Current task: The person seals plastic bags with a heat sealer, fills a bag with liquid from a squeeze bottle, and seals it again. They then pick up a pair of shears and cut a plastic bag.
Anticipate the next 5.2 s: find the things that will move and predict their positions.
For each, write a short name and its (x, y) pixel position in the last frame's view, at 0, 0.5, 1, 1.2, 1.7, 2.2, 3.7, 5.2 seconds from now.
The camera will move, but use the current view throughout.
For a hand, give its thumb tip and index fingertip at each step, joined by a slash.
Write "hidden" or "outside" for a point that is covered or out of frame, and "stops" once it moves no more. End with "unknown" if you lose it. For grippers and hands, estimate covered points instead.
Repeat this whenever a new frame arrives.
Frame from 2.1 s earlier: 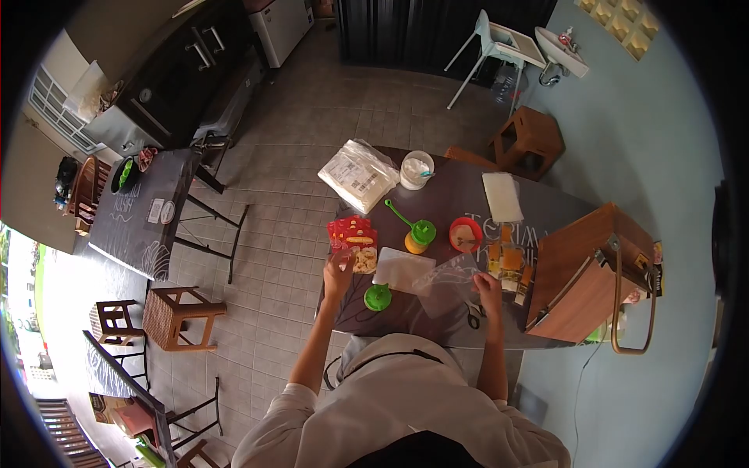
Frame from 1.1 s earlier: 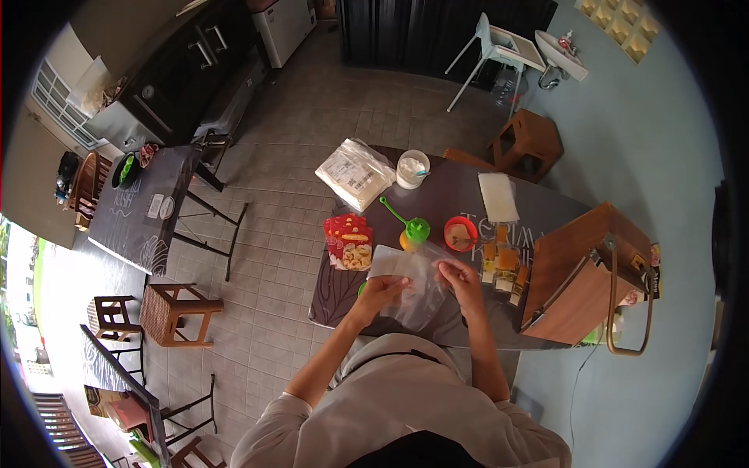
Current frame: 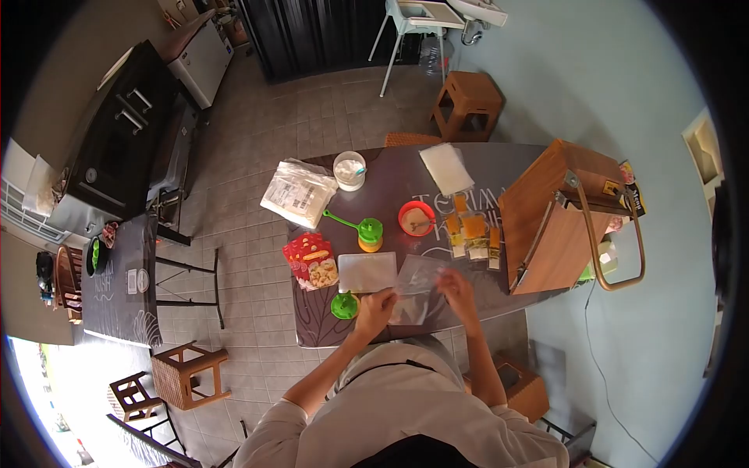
clear plastic bag: (415, 288) (425, 285) (427, 272) (427, 273) (425, 279) (423, 278) (422, 280) (373, 246)
sachet of yellow liquid: (473, 236) (464, 239) (478, 271) stops
left hand: (398, 298)/(396, 292) (408, 297)/(408, 292) (410, 283)/(410, 279) (411, 285)/(411, 279) (408, 291)/(408, 285) (404, 291)/(404, 286) (406, 293)/(405, 286) (380, 274)/(366, 254)
right hand: (437, 282)/(442, 273) (461, 262)/(467, 246) (474, 261)/(485, 247) (476, 256)/(489, 242) (477, 257)/(489, 246) (455, 250)/(462, 232) (444, 261)/(449, 243) (383, 271)/(382, 257)

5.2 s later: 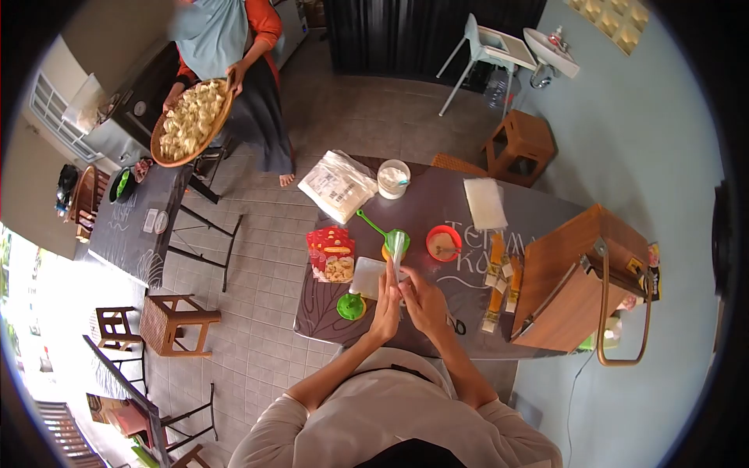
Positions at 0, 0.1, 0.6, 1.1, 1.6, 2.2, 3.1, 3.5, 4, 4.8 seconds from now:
clear plastic bag: (397, 257) (394, 259) (363, 293) (379, 303) (391, 309) (410, 342) (404, 380) (396, 375) (402, 365) (410, 360)
left hand: (395, 287)/(388, 263) (388, 289)/(379, 262) (363, 311)/(355, 303) (363, 314)/(359, 309) (373, 327)/(372, 323) (390, 355)/(382, 317) (411, 385)/(408, 378) (405, 379)/(397, 374) (413, 385)/(414, 378) (413, 385)/(412, 380)
right hand: (400, 285)/(403, 270) (394, 281)/(396, 268) (378, 270)/(376, 264) (405, 275)/(403, 275) (424, 287)/(422, 286) (444, 318)/(443, 315) (422, 366)/(416, 359) (413, 361)/(408, 355) (423, 349)/(416, 347) (436, 341)/(427, 342)

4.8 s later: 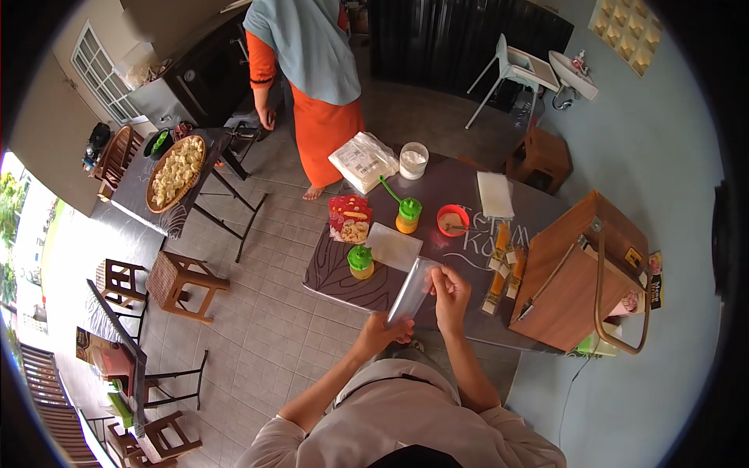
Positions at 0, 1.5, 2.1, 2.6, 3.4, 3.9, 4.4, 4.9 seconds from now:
clear plastic bag: (410, 292) (419, 309) (424, 315) (423, 310) (416, 304) (417, 307) (426, 304) (429, 310)
left hand: (410, 322)/(410, 322) (413, 305)/(412, 311) (407, 284)/(409, 282) (424, 310)/(426, 292) (420, 332)/(420, 330) (424, 335)/(418, 332) (423, 337)/(414, 331) (414, 315)/(413, 302)
right hand: (436, 269)/(428, 273) (437, 279)/(433, 279) (436, 287)/(435, 287) (439, 285)/(439, 286) (437, 284)/(431, 286) (437, 286)/(433, 283) (452, 282)/(451, 278) (447, 286)/(445, 281)

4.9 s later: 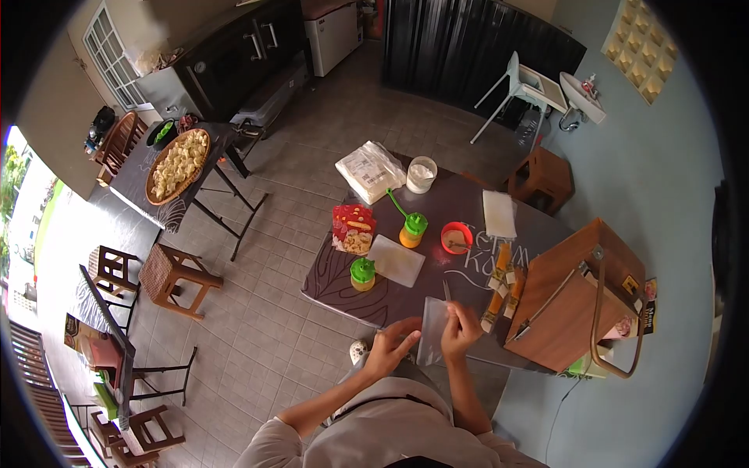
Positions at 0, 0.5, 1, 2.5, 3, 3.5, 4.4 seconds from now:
clear plastic bag: (433, 330) (425, 333) (421, 344) (421, 332) (413, 342) (421, 347) (421, 338)
left hand: (418, 334)/(417, 321) (418, 336)/(415, 328) (408, 319)/(409, 318) (408, 328)/(408, 324) (422, 314)/(420, 304) (423, 312)/(421, 305) (421, 307)/(419, 300)
right hand: (453, 306)/(452, 302) (442, 308)/(440, 305) (434, 319)/(429, 312) (434, 311)/(434, 311) (429, 326)/(430, 324) (431, 329)/(434, 328) (431, 338)/(434, 339)

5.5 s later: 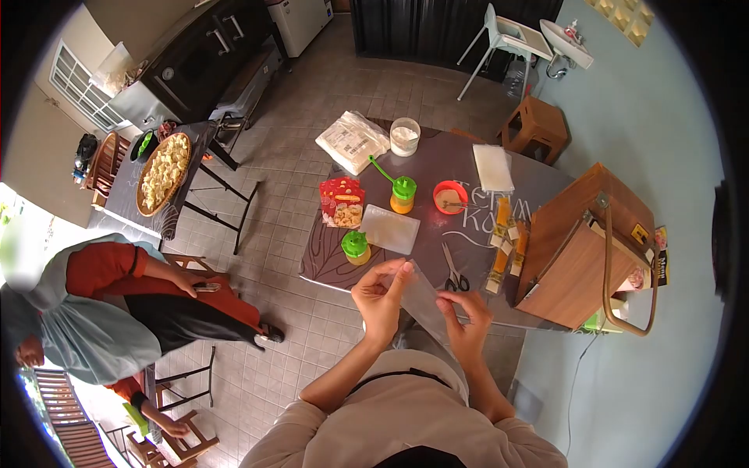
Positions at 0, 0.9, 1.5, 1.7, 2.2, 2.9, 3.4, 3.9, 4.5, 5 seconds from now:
clear plastic bag: (426, 304) (422, 306) (412, 303) (409, 301) (419, 303) (436, 286) (443, 299) (441, 298) stops
left hand: (407, 266)/(404, 261) (403, 263)/(397, 254) (411, 272)/(411, 251) (408, 271)/(425, 264) (386, 264)/(426, 255) (423, 285)/(424, 280) (430, 300)/(429, 294) (426, 297)/(428, 289) (423, 296)/(427, 288) (422, 288)/(425, 280)
right hand: (441, 301)/(443, 295) (436, 301)/(437, 297) (433, 298)/(433, 295) (431, 297)/(432, 293) (434, 295)/(432, 293) (458, 279)/(450, 268) (444, 273)/(444, 267) (444, 271)/(443, 264) (441, 270)/(440, 264) (440, 264)/(438, 261)

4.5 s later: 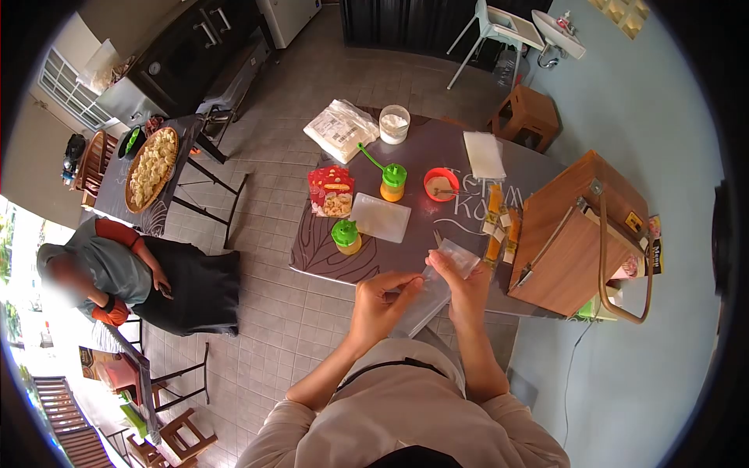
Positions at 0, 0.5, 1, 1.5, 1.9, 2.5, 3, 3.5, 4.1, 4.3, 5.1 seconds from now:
clear plastic bag: (433, 288) (430, 284) (426, 284) (419, 258) (423, 250) (419, 244) (431, 270) (431, 285) (425, 285) (409, 275) (379, 216)
black-handled scissors: (438, 239) (438, 239) (438, 239) (438, 239) (438, 239) (438, 239) (438, 239) (438, 239) (438, 239) (438, 239) (424, 303)
left hand: (417, 284)/(420, 276) (416, 276)/(418, 268) (418, 271)/(420, 265) (408, 247)/(408, 242) (409, 240)/(409, 236) (403, 237)/(403, 234) (420, 259)/(419, 254) (418, 278)/(418, 271) (414, 275)/(414, 269) (399, 267)/(399, 263) (365, 213)/(370, 213)
right hand: (435, 257)/(433, 250) (434, 250)/(432, 247) (439, 241)/(439, 237) (432, 246)/(430, 246) (429, 258)/(426, 260) (422, 286)/(420, 290) (449, 260)/(448, 255) (457, 250)/(451, 248) (454, 252)/(452, 256) (455, 242)/(450, 242) (432, 317)/(431, 307)

